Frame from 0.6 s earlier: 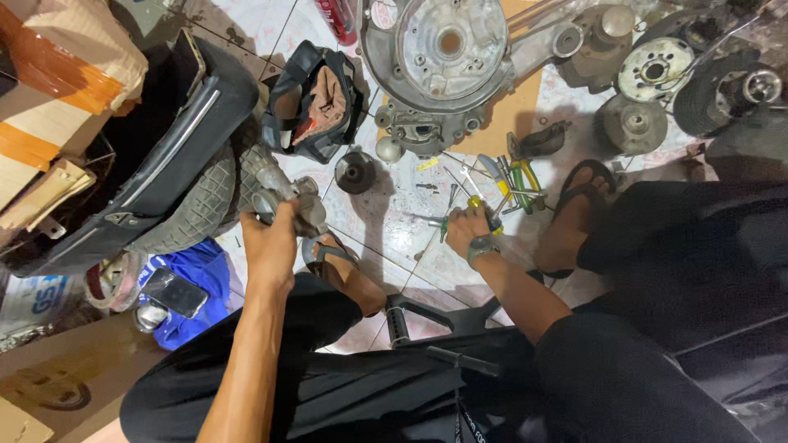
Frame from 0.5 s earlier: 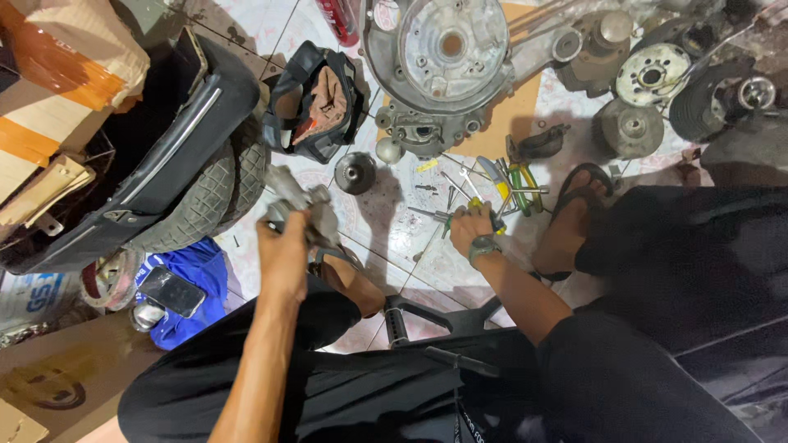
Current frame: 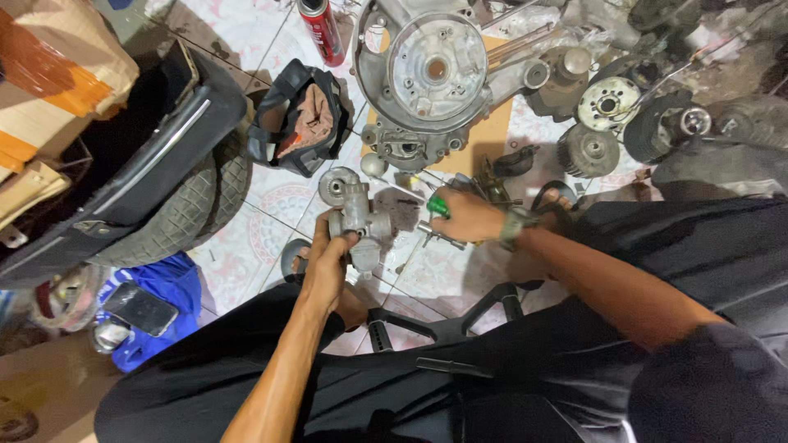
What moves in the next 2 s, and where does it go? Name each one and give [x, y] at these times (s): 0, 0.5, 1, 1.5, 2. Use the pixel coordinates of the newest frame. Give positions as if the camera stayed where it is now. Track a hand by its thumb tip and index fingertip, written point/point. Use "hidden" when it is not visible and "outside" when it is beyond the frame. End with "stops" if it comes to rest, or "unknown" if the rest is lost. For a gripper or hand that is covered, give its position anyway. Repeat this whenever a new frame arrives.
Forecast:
grey metal carburetor: [359, 225] [342, 216] [402, 244] [404, 243] [409, 240]
green-handled screwdriver: [432, 204] [449, 216] hidden hidden hidden
left hand: [364, 236]/[349, 210] [370, 228]/[331, 214] [418, 271]/[387, 241] [416, 275]/[388, 243] [413, 269]/[403, 232]
right hand: [433, 224]/[437, 205] [463, 210]/[461, 208] [448, 228]/[443, 207] [445, 234]/[442, 210] [404, 208]/[427, 219]

